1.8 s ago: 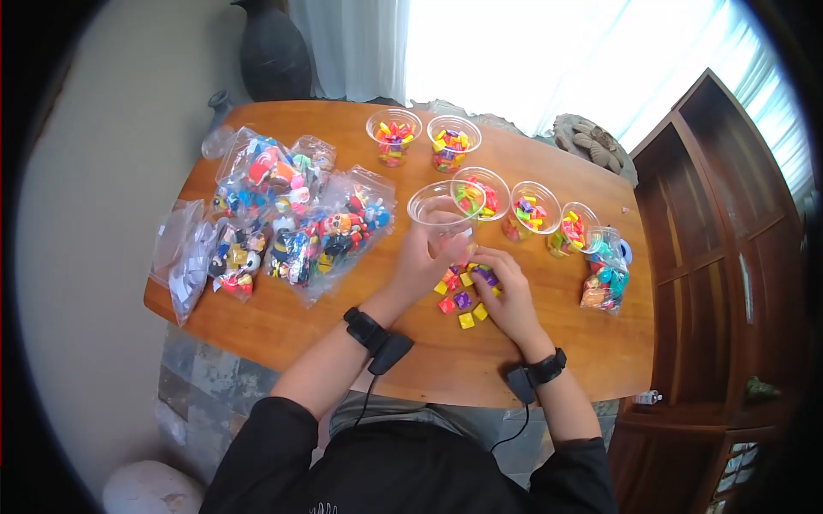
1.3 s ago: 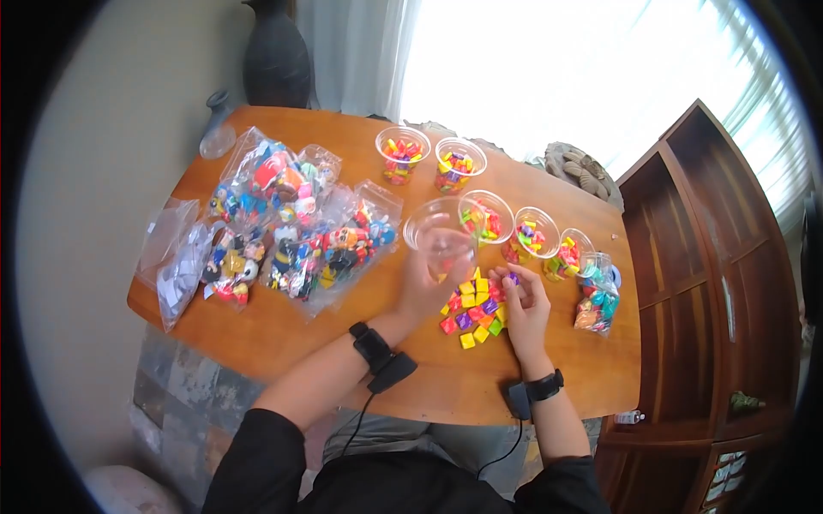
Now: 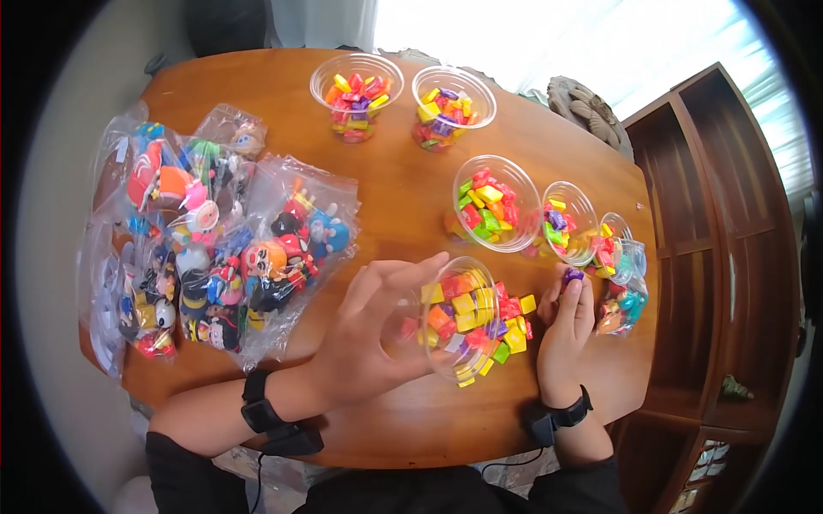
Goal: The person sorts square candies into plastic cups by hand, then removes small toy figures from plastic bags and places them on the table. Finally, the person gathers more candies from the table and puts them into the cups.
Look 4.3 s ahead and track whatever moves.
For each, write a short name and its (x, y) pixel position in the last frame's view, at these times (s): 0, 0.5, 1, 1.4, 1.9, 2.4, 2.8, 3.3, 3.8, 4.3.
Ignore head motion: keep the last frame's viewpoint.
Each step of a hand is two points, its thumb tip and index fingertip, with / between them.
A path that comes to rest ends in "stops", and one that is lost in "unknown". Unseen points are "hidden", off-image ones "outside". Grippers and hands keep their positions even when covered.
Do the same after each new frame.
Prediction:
clear plastic cup: (444, 319) (464, 342) (457, 339) (462, 354) (461, 376) (462, 366) (461, 367) (456, 356) stops
purple square candy: (572, 275) (492, 363) (426, 320) hidden hidden hidden hidden hidden hidden hidden
red square candy: hidden hidden (560, 322) (575, 338) hidden hidden hidden hidden hidden hidden
green square candy: hidden hidden (568, 332) (601, 339) (531, 422) (566, 325) (459, 368) (423, 354) (423, 354) (419, 342)
yellow square candy: (527, 305) (527, 305) (527, 305) (527, 305) (527, 305) (527, 305) (527, 305) (528, 304) (541, 298) (430, 349)
left hand: (444, 355)/(439, 260) (442, 363)/(460, 284) (440, 360)/(460, 278) (449, 372)/(463, 300) (450, 388)/(477, 328) (450, 391)/(466, 312) (450, 391)/(467, 313) (442, 382)/(456, 304) stops
right hand: (575, 280)/(555, 272) (503, 367)/(503, 339) (549, 334)/(567, 308) (590, 340)/(580, 323) (490, 414)/(494, 393) (553, 333)/(578, 315) (487, 383)/(497, 341) (532, 309)/(524, 287) (533, 311)/(546, 297) (532, 338)/(537, 318)

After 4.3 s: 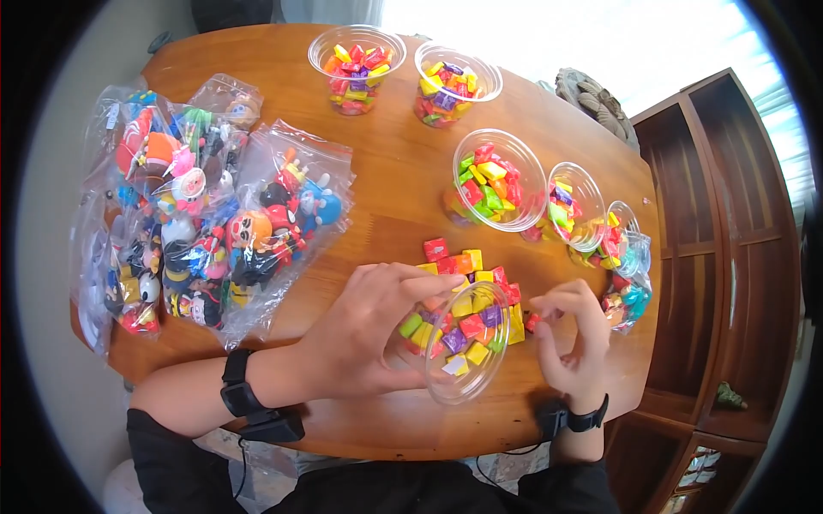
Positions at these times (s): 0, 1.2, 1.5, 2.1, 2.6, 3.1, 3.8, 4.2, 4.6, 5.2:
red square candy: (532, 321) (506, 373) (435, 347) hidden hidden hidden hidden hidden hidden hidden
orange square candy: hidden hidden hidden hidden hidden hidden (510, 275) (515, 292) (517, 346) (453, 354)
right hand: (532, 328)/(538, 306) (497, 383)/(504, 371) (523, 325)/(538, 292) (510, 304)/(521, 288) (524, 305)/(529, 273) (511, 304)/(516, 284) (518, 302)/(531, 268) (507, 300)/(514, 278) (514, 355)/(527, 357) (492, 338)/(499, 309)

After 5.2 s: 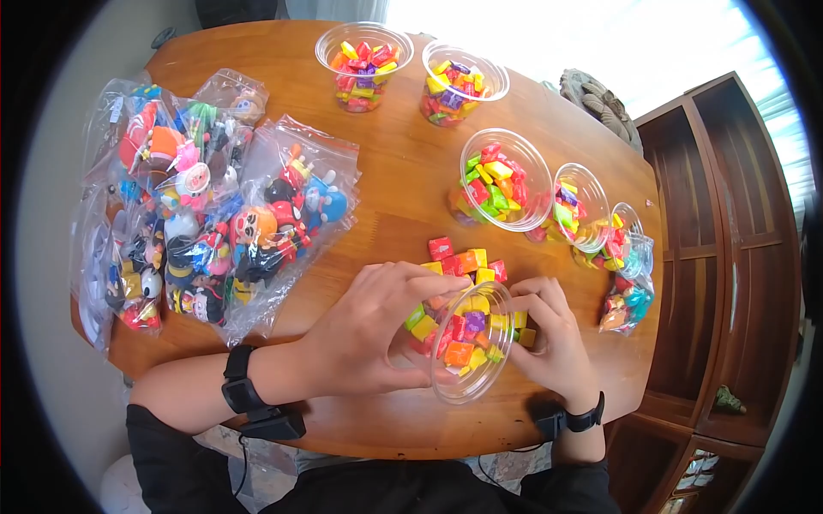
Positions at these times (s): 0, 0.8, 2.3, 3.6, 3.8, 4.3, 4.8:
yellow square candy: (500, 321) (414, 332) (412, 333) stops
yellow square candy: hidden (523, 321) (452, 354) (455, 348) stops
red square candy: (496, 271) (496, 271) hidden hidden (481, 336) stops
purple square candy: (475, 321) (475, 321) (475, 321) (473, 323) (508, 310) (465, 323) (459, 323)
yellow square candy: hidden hidden hidden (483, 279) (483, 279) (483, 279) (494, 296)
right hand: (496, 337)/(503, 309) (539, 321)/(556, 293) (497, 299)/(492, 266) (471, 337)/(479, 310) (490, 322)/(505, 304) (518, 331)/(536, 293) (485, 313)/(487, 280)

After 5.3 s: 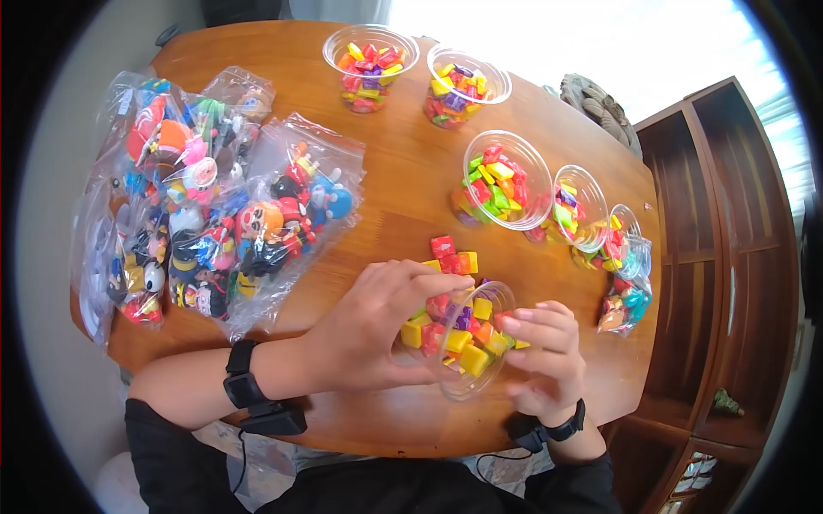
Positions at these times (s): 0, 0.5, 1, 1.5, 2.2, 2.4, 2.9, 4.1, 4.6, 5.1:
red square candy: (505, 321) (505, 321) (505, 321) (504, 319) (507, 350) (475, 353) stops
right hand: (501, 375)/(523, 346) (493, 315)/(496, 286) (501, 347)/(523, 326) (513, 324)/(511, 299) (525, 347)/(548, 329) (529, 326)/(543, 299) (488, 331)/(493, 306) (471, 332)/(483, 288) (468, 337)/(472, 298) (484, 323)/(496, 302)

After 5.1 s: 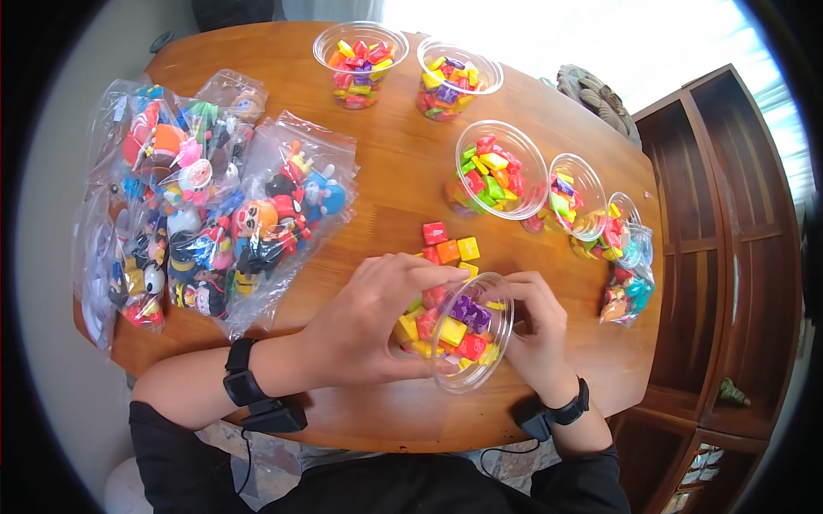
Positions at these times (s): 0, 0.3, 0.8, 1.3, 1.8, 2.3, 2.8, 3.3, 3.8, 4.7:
yellow square candy: (495, 306) (544, 340) hidden hidden hidden hidden hidden hidden hidden hidden
red square candy: hidden hidden hidden hidden hidden (536, 309) (455, 345) stops
orange square candy: hidden hidden hidden hidden hidden (494, 322) (494, 322) (494, 322) (539, 321) (438, 339)
right hand: (483, 316)/(495, 294) (518, 343)/(543, 336) (481, 326)/(484, 280) (462, 352)/(467, 315) (450, 367)/(459, 329) (510, 324)/(536, 297) (513, 341)/(530, 312) (494, 339)/(497, 307) (525, 330)/(549, 300) (504, 337)/(509, 311)

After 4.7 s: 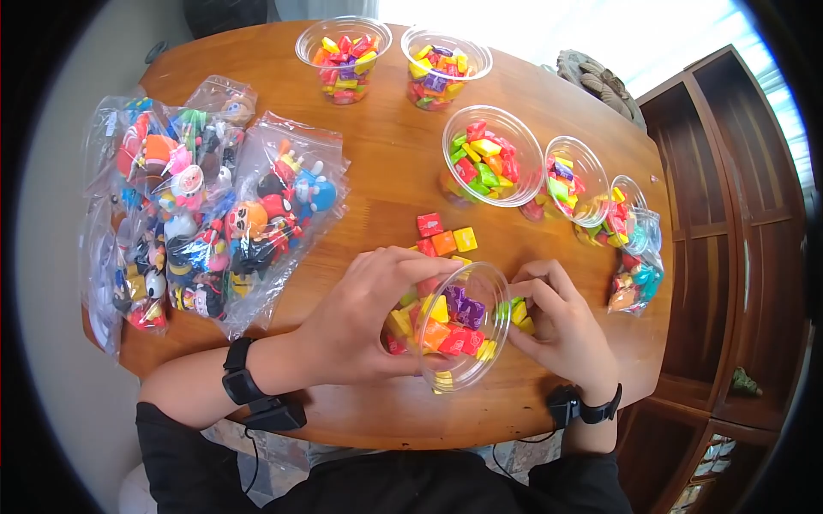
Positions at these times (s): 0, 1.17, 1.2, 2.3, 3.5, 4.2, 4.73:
green square candy: (517, 305) (512, 279) (512, 279) (457, 312) (462, 316) (456, 310) (455, 317)
yellow square candy: (511, 340) (511, 340) (511, 340) hidden (514, 343) (447, 349) (445, 359)
right hand: (506, 330)/(509, 303) (514, 319)/(528, 278) (512, 314)/(524, 275) (507, 308)/(533, 243) (504, 341)/(532, 325) (452, 349)/(446, 297) (453, 354)/(442, 335)

